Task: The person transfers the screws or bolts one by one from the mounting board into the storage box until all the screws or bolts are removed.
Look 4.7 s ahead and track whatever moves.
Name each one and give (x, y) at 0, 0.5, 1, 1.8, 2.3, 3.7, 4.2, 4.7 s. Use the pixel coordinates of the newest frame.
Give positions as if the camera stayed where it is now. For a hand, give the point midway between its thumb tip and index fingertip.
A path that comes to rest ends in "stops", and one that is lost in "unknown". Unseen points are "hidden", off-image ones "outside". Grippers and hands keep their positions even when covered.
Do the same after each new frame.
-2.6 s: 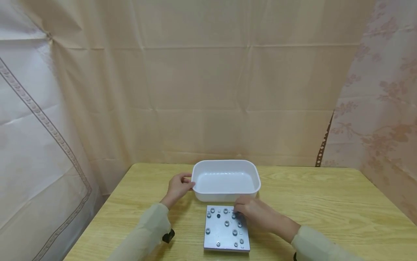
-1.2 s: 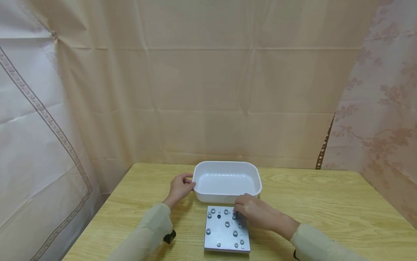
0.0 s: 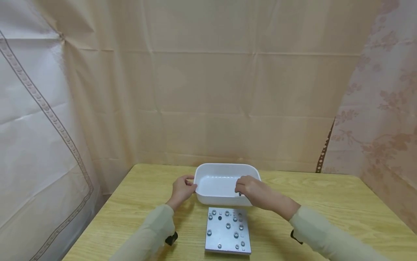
silver bolt: (240, 194) (239, 184) (238, 183) (235, 175) (232, 175) (222, 180) stops
right hand: (240, 193) (238, 184) (236, 182) (234, 172) (231, 173) (230, 195) (228, 207) (227, 215)

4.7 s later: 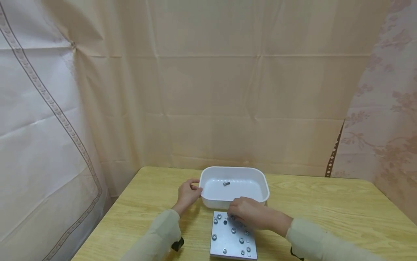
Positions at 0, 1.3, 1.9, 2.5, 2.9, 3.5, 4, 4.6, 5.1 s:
silver bolt: (232, 217) (232, 218) (232, 218) (231, 217) (232, 215) (234, 207) (235, 198) (240, 192) (242, 186)
right hand: (231, 218) (230, 220) (231, 220) (230, 217) (231, 215) (231, 206) (234, 197) (239, 191) (241, 184)

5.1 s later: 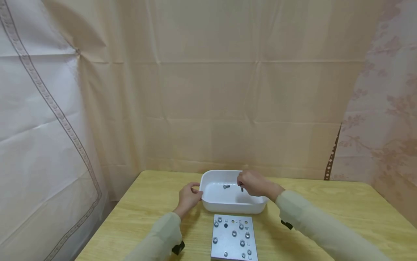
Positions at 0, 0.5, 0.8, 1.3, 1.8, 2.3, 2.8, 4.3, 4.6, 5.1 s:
silver bolt: (242, 188) (243, 182) (242, 180) (240, 179) (238, 192) stops
right hand: (241, 187) (243, 180) (242, 178) (239, 176) (239, 178) (239, 188) (232, 200) (221, 221) stops

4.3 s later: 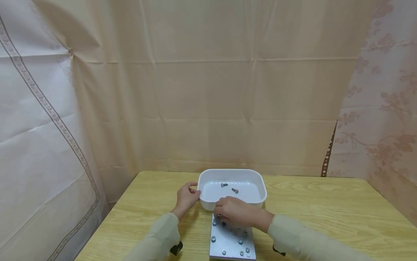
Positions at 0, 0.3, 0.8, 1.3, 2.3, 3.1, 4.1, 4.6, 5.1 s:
silver bolt: (218, 217) (218, 218) (218, 218) (218, 217) (218, 213) (220, 206) (226, 188) (227, 181) (228, 178)
right hand: (217, 219) (216, 219) (215, 219) (216, 219) (217, 215) (219, 206) (225, 184) (227, 179) (229, 176)

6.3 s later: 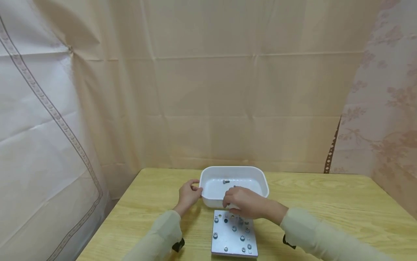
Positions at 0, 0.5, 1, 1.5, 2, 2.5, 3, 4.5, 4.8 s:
black bolt: (226, 220) (225, 220) (225, 220) (225, 220) (225, 221) (225, 221) (226, 220) (226, 199) (228, 186)
right hand: (227, 210) (225, 220) (225, 222) (224, 223) (224, 222) (224, 222) (224, 222) (225, 198) (228, 186)

